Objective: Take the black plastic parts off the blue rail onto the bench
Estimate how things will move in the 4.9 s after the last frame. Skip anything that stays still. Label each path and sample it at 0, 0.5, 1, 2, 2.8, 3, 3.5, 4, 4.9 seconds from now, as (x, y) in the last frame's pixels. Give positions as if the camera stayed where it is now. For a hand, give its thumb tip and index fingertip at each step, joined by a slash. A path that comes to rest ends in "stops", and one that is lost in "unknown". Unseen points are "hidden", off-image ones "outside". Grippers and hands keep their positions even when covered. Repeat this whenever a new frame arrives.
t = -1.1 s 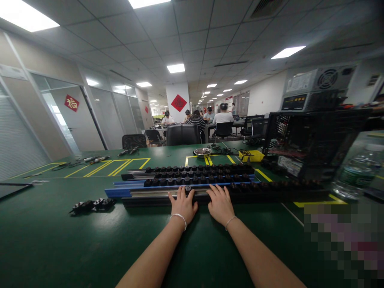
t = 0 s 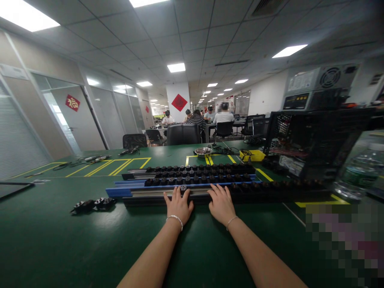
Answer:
black plastic clip part: (183, 188) (182, 188) (181, 188) (178, 189) (175, 189) (175, 189) (173, 189) (170, 188) (166, 189)
left hand: (192, 201)/(189, 190) (190, 201)/(188, 190) (191, 199)/(188, 189) (187, 196)/(185, 189) (183, 194)/(182, 189) (182, 194)/(181, 189) (179, 193)/(179, 189) (177, 192)/(177, 189) (172, 192)/(173, 189)

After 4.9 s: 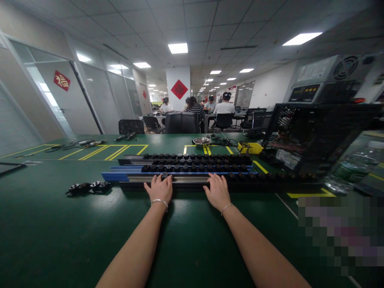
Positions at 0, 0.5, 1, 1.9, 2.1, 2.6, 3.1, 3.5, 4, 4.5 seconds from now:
black plastic clip part: (164, 176) (161, 176) (158, 176) (156, 176) (156, 176) (154, 176) (151, 177) (148, 177) (145, 176) (142, 177)
left hand: (170, 179)/(171, 176) (166, 178)/(167, 176) (164, 177)/(164, 176) (161, 177)/(162, 177) (162, 177)/(162, 178) (160, 178)/(160, 177) (156, 177)/(156, 177) (154, 177)/(155, 177) (151, 177)/(151, 177) (146, 177)/(148, 176)

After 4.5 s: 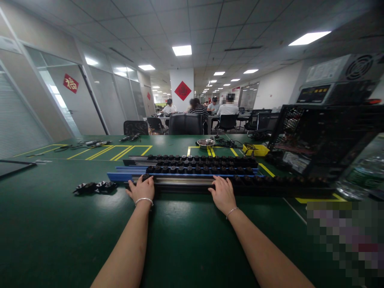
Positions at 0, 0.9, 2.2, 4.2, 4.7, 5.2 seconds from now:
black plastic clip part: (146, 178) (144, 177) (133, 178) (125, 178) hidden hidden
left hand: (150, 178)/(152, 177) (150, 180)/(150, 176) (138, 181)/(140, 177) (127, 178)/(130, 176) unknown

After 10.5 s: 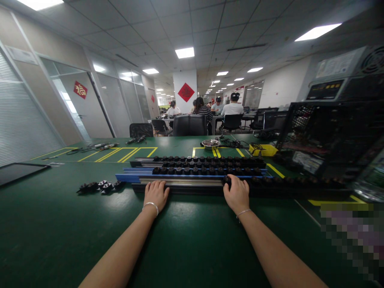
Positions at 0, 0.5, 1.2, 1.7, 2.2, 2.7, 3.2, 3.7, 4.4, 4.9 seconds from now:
black plastic clip part: (228, 181) (227, 181) (226, 181) (224, 182) (221, 181) (219, 181) (216, 181) (215, 181) (212, 181) (212, 181)
left hand: (168, 188)/(166, 183) (168, 188)/(166, 183) (168, 188)/(166, 183) (168, 188)/(166, 183) (168, 188)/(165, 183) (168, 188)/(166, 182) (170, 188)/(168, 178) (193, 189)/(194, 175) (219, 202)/(219, 181) (221, 201)/(218, 182)
right hand: (228, 184)/(228, 176) (227, 185)/(226, 176) (226, 185)/(225, 177) (225, 185)/(224, 177) (224, 186)/(221, 177) (223, 186)/(220, 178) (222, 187)/(218, 178) (221, 188)/(216, 179) (223, 188)/(215, 177) (223, 192)/(217, 181)

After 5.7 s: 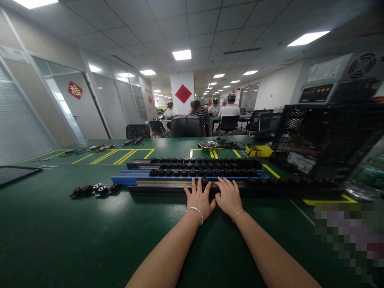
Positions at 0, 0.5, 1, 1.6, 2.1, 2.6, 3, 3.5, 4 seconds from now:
black plastic clip part: (205, 182) (201, 181) (199, 182) (197, 181) (196, 181) (194, 181) stops
left hand: (216, 201)/(211, 183) (213, 199)/(207, 182) (211, 195)/(206, 181) unknown

